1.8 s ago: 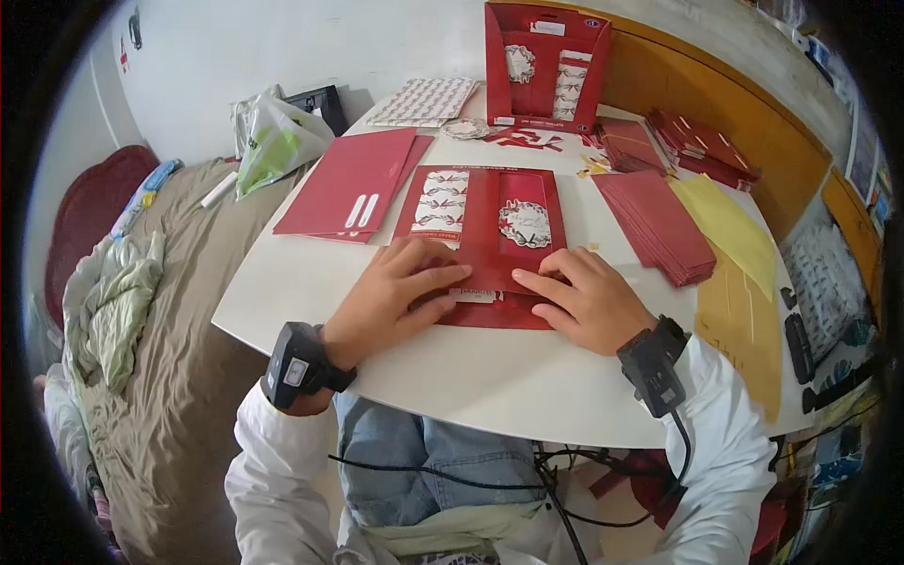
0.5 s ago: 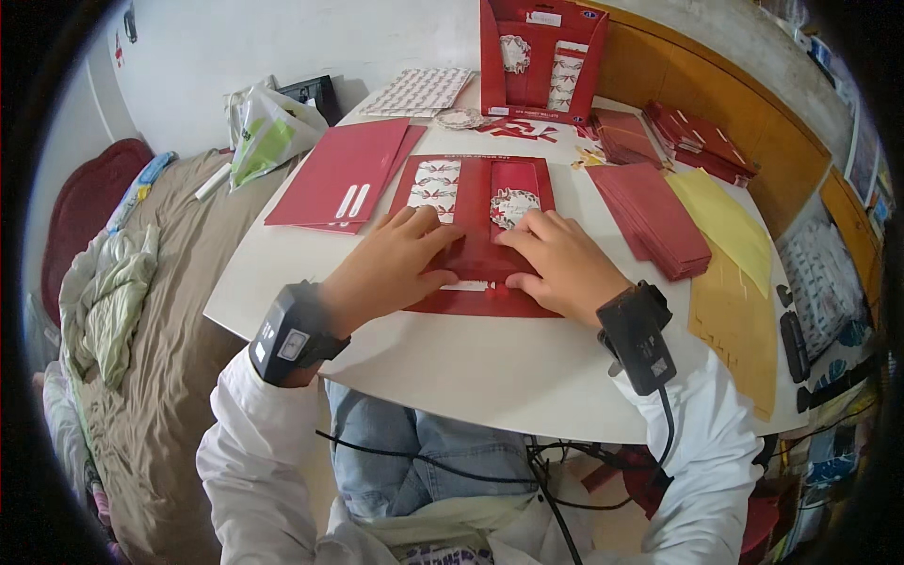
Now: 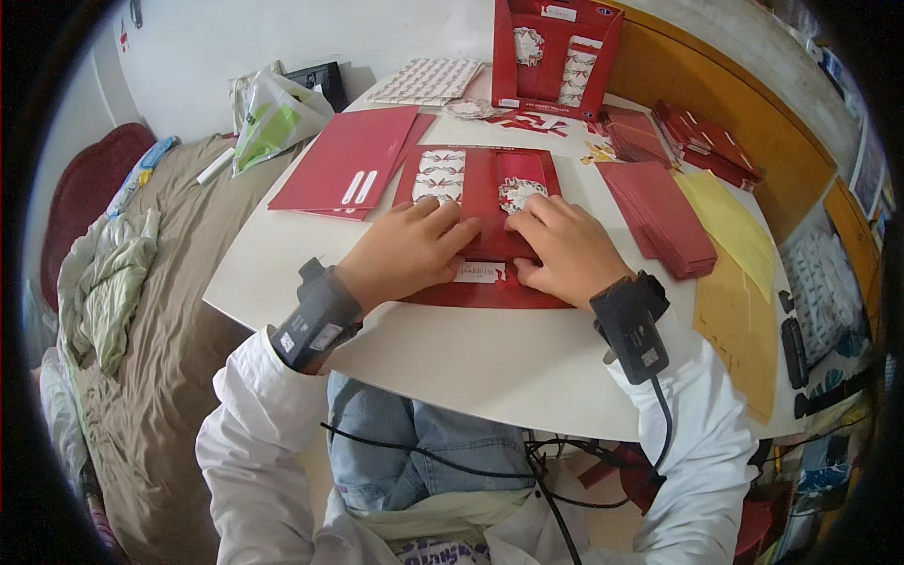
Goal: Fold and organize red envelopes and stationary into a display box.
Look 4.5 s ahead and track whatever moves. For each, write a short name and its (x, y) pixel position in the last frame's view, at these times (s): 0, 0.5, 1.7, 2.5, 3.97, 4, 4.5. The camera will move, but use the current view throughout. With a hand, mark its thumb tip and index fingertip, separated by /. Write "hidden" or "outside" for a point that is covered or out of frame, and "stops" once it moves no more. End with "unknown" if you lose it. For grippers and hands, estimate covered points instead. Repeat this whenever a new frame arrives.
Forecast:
red money wallet pack: (477, 216) (479, 217) (480, 221) (482, 221) (485, 216) (485, 216) (495, 194)
left hand: (454, 259)/(473, 226) (459, 253)/(478, 229) (488, 252)/(500, 217) (495, 255)/(490, 230) (476, 262)/(496, 236) (478, 261)/(496, 237) (494, 231)/(549, 205)
right hand: (522, 261)/(519, 230) (528, 249)/(516, 223) (529, 246)/(531, 239) (536, 244)/(530, 232) (527, 257)/(520, 229) (526, 256)/(519, 230) (578, 208)/(577, 193)

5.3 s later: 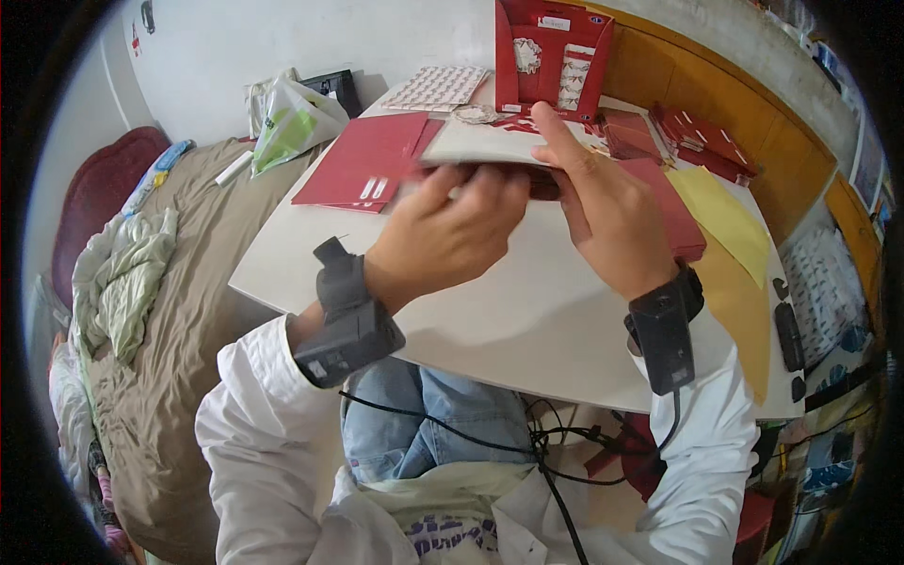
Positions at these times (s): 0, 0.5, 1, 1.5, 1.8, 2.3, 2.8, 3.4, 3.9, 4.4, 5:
red money wallet pack: (487, 155) (462, 169) (469, 179) (469, 174) (472, 175) (469, 174) (471, 177) (470, 181) (472, 186) stops
left hand: (488, 217)/(520, 185) (452, 223)/(456, 199) (460, 229)/(468, 214) (464, 218)/(486, 193) (464, 217)/(479, 195) (468, 216)/(484, 195) (468, 215)/(486, 194) (429, 223)/(445, 201) (429, 233)/(451, 201) (429, 217)/(448, 188) (424, 227)/(426, 209)
right hand: (567, 184)/(544, 103) (525, 251)/(519, 235) (510, 221)/(504, 199) (516, 207)/(507, 193) (509, 210)/(504, 196) (512, 214)/(504, 200) (516, 211)/(503, 191) (523, 208)/(504, 189) (522, 217)/(502, 199) stops

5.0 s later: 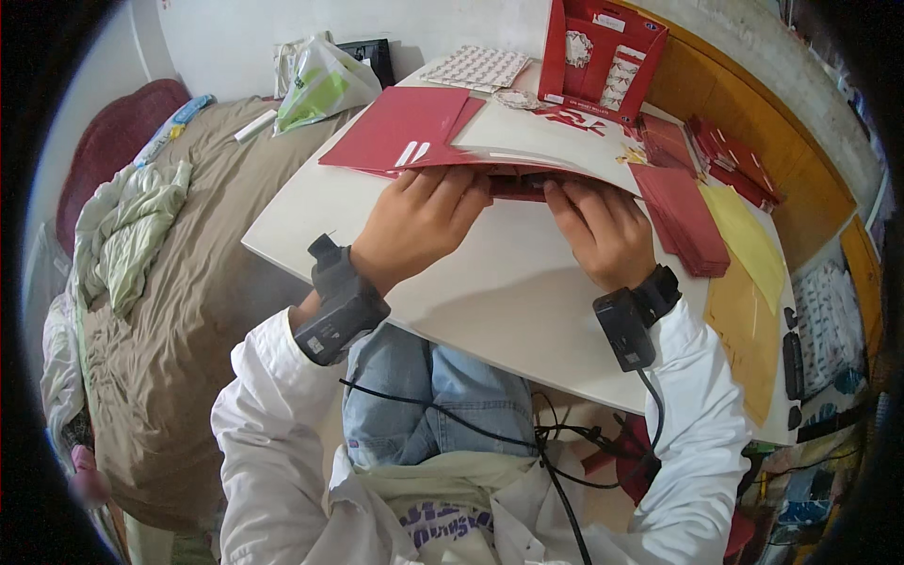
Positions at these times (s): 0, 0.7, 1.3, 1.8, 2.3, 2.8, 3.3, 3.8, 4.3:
red money wallet pack: (517, 169) (522, 153) (523, 158) (525, 163) (531, 165) (538, 158) (560, 180) (564, 190) (570, 186)
left hand: (467, 203)/(472, 184) (470, 189)/(466, 169) (459, 185)/(460, 168) (447, 185)/(468, 174) (452, 196)/(470, 175) (433, 181)/(422, 154) (458, 203)/(447, 179) (464, 218)/(480, 184) (477, 215)/(492, 181)
right hand: (570, 208)/(553, 184) (573, 205)/(557, 183) (572, 206)/(557, 187) (569, 212)/(555, 194) (571, 214)/(560, 193) (587, 198)/(552, 178) (541, 208)/(506, 186) (540, 222)/(515, 197) (534, 225)/(518, 197)

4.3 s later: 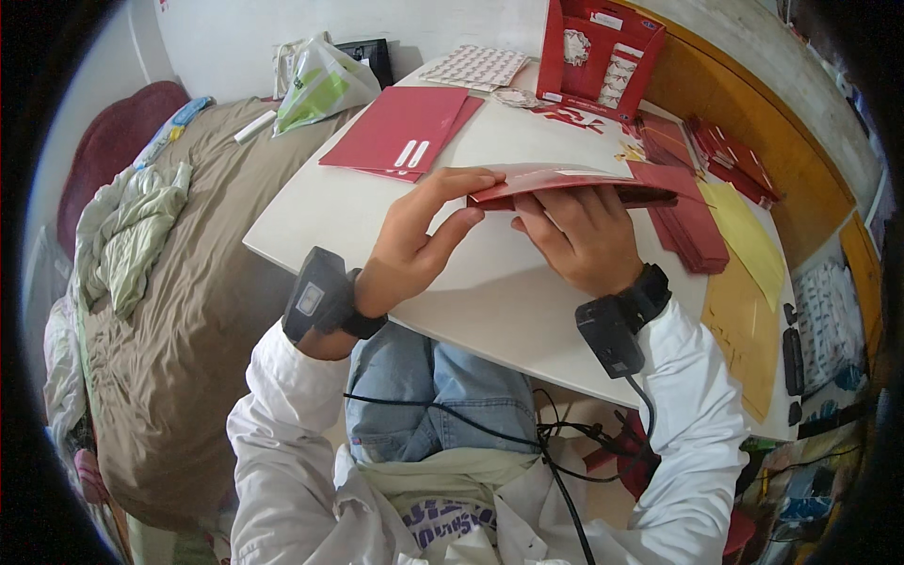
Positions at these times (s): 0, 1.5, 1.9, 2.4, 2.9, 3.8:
red money wallet pack: (568, 185) (571, 194) (547, 189) (548, 189) (552, 186) (585, 208)
left hand: (476, 215)/(492, 181) (478, 215)/(506, 180) (457, 187)/(475, 169) (486, 196)/(478, 177) (488, 184)/(480, 171) (519, 226)/(540, 214)
right hand: (533, 224)/(517, 196) (558, 237)/(563, 219) (629, 207)/(684, 176) (615, 202)/(641, 182) (639, 213)/(698, 190) (615, 227)/(606, 202)

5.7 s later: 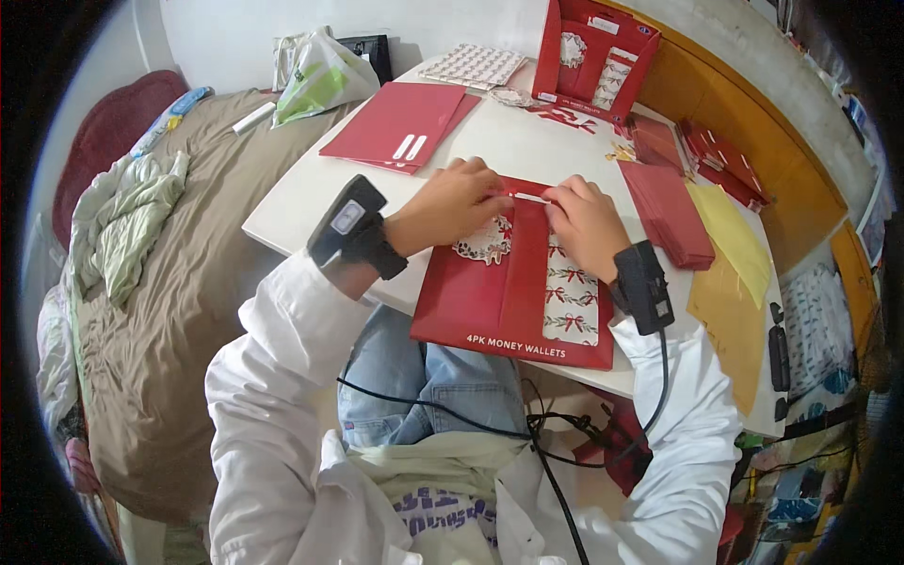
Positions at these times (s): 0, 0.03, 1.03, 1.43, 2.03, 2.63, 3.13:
red money wallet pack: (523, 268) (523, 266) (520, 269) (522, 279) (524, 280) (529, 247) (526, 248)
left hand: (500, 200)/(492, 183) (513, 208)/(506, 196) (505, 204)/(496, 196) (487, 242)/(496, 203) (488, 280)/(493, 205) (495, 262)/(484, 248) (495, 248)/(504, 226)
right hand: (550, 206)/(547, 198) (543, 206)/(540, 197) (530, 203)/(538, 198) (559, 249)/(552, 216) (561, 274)/(560, 212) (542, 254)/(551, 211) (560, 255)/(541, 233)

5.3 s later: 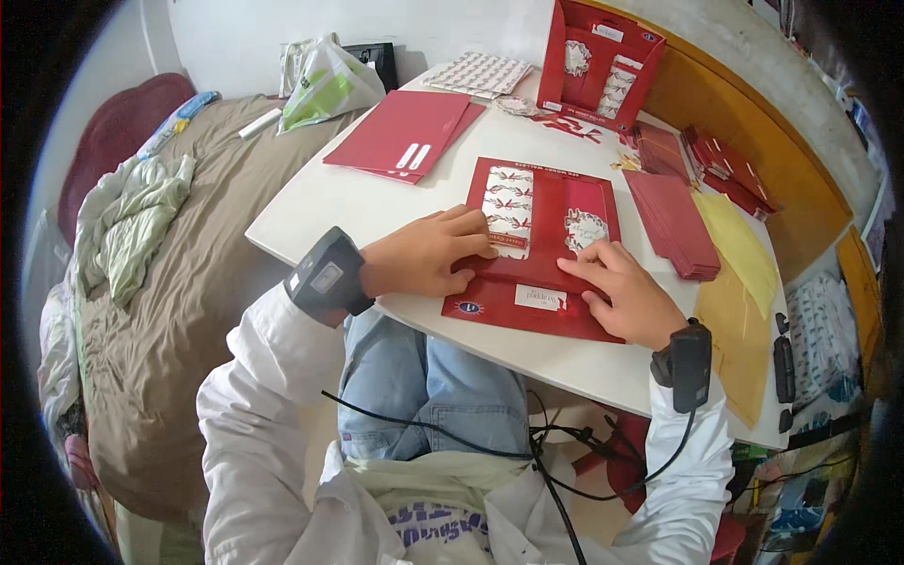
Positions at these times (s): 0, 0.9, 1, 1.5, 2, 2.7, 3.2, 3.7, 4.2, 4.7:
red money wallet pack: (541, 246) (518, 292) (520, 306) (539, 238) (688, 52) outside outside (629, 1) outside outside
left hand: (469, 275)/(486, 255) (541, 384)/(592, 333) (557, 299)/(577, 235) (541, 211)/(493, 131) (586, 77)/(564, 46) (603, 107)/(611, 72) (601, 111)/(608, 73) (603, 98)/(609, 62) (588, 27)/outside (584, 31)/outside
right hand: (588, 295)/(569, 263) (600, 296)/(598, 265) (601, 294)/(597, 259) (630, 239)/(656, 218) (740, 69)/(743, 59) (675, 3)/(689, 2) (688, 5)/(711, 0) (674, 10)/(703, 9) outside outside

